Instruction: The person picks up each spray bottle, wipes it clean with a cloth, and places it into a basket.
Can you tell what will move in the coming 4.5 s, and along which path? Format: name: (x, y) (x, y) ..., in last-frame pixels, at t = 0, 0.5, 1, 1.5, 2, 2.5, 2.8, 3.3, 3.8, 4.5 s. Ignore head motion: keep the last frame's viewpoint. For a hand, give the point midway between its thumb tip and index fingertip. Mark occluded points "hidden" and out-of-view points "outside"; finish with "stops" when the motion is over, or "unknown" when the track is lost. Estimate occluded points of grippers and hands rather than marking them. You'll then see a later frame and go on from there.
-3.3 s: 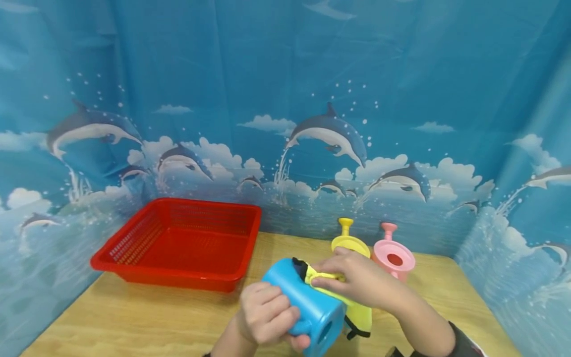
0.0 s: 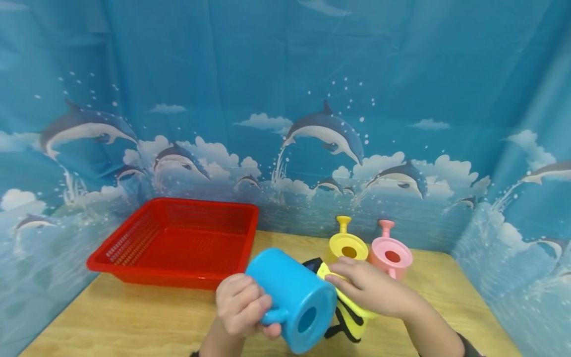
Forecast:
blue watering can: (293, 297) (302, 302) (290, 294) (291, 295) (308, 304) (304, 303) (297, 300) (272, 281) (243, 260) (200, 247)
yellow and black cloth: (345, 302) (356, 315) (347, 311) (363, 314) (362, 313) (371, 319) (380, 314) (385, 300) (387, 303) (399, 308)
left hand: (271, 318) (277, 321) (271, 312) (269, 309) (286, 324) (278, 313) (268, 302) (242, 278) (208, 255) (156, 237)
right hand: (322, 283) (320, 285) (318, 290) (335, 301) (319, 286) (333, 303) (351, 299) (368, 272) (378, 272) (397, 280)

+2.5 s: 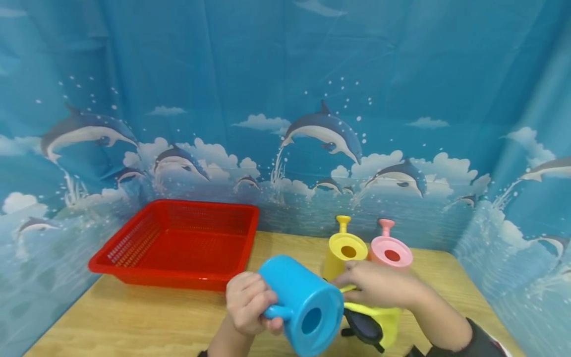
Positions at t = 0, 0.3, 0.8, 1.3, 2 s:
blue watering can: (301, 302) (294, 299) (269, 281) (241, 260) (199, 248)
yellow and black cloth: (369, 318) (378, 313) (384, 300) (386, 302) (398, 308)
left hand: (274, 312) (265, 302) (239, 278) (206, 256) (155, 238)
right hand: (331, 303) (350, 298) (367, 271) (377, 271) (396, 279)

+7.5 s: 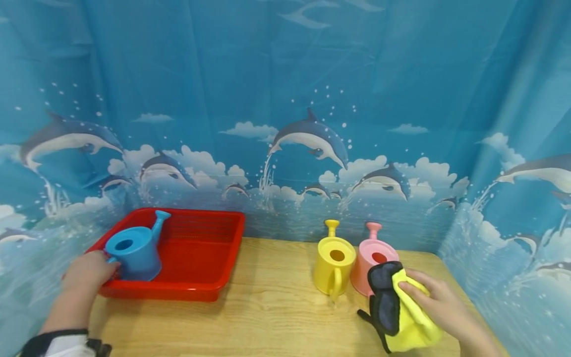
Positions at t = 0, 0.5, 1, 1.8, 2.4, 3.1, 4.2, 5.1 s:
left hand: (110, 270) (102, 263) (118, 233) (200, 233) (263, 252) (309, 267) (339, 287) (342, 290)

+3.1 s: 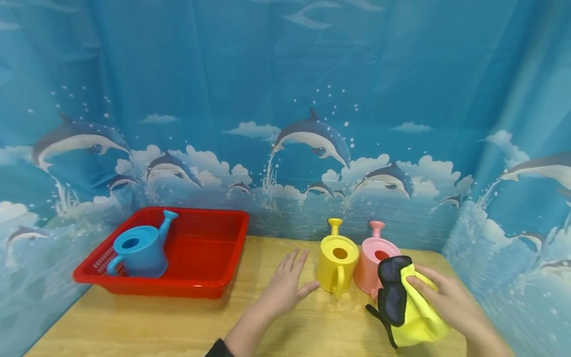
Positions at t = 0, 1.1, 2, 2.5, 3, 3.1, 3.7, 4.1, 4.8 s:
yellow watering can: (337, 264) (337, 264) (337, 262) (335, 268) (335, 268) (334, 269) (326, 275) (326, 281) (323, 283)
yellow and black cloth: (409, 302) (411, 302) (410, 303) (410, 302) (410, 302) (410, 301) (398, 300) (384, 295) (347, 293)
left hand: (311, 265) (342, 285) (345, 288) (339, 288) (334, 279) (332, 274) (315, 263) (306, 262) (310, 267)
right hand: (408, 269) (410, 270) (407, 269) (409, 269) (409, 268) (409, 268) (396, 272) (382, 271) (345, 283)

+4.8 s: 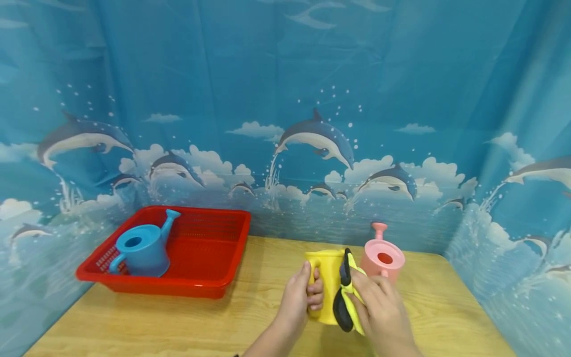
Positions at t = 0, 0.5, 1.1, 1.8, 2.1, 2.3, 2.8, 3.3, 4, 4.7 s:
yellow watering can: (326, 285) (325, 283) (325, 285) (312, 264) (319, 278) (320, 278) (316, 273) (305, 261) (330, 289) (306, 264)
yellow and black cloth: (350, 295) (346, 285) (343, 285) (334, 295) (341, 288) (344, 284) (337, 283) (329, 296) (349, 288) (331, 296)
left hand: (312, 268) (320, 278) (315, 275) (290, 262) (305, 275) (314, 282) (302, 272) (280, 258) (310, 276) (280, 257)
right hand: (348, 284) (332, 290) (332, 289) (324, 301) (332, 293) (340, 285) (329, 285) (317, 298) (340, 274) (323, 292)

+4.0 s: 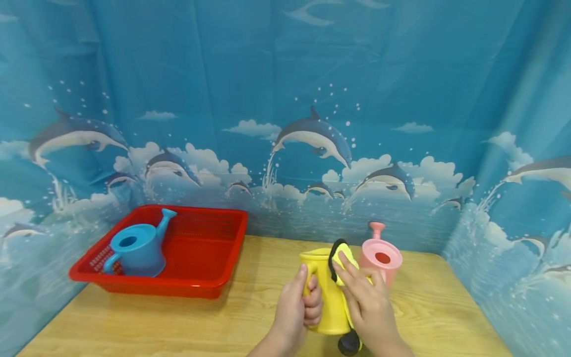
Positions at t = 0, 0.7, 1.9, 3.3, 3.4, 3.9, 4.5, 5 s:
yellow watering can: (327, 290) (302, 264) (301, 266) (317, 277) (311, 272) (310, 269) (332, 286) (306, 264)
yellow and black cloth: (345, 289) (327, 297) (330, 298) (344, 303) (340, 304) (340, 305) (361, 302) (339, 309)
left hand: (306, 277) (276, 257) (271, 258) (285, 265) (277, 261) (274, 260) (291, 272) (263, 257)
right hand: (336, 274) (320, 293) (322, 288) (336, 279) (332, 282) (336, 283) (355, 270) (337, 284)

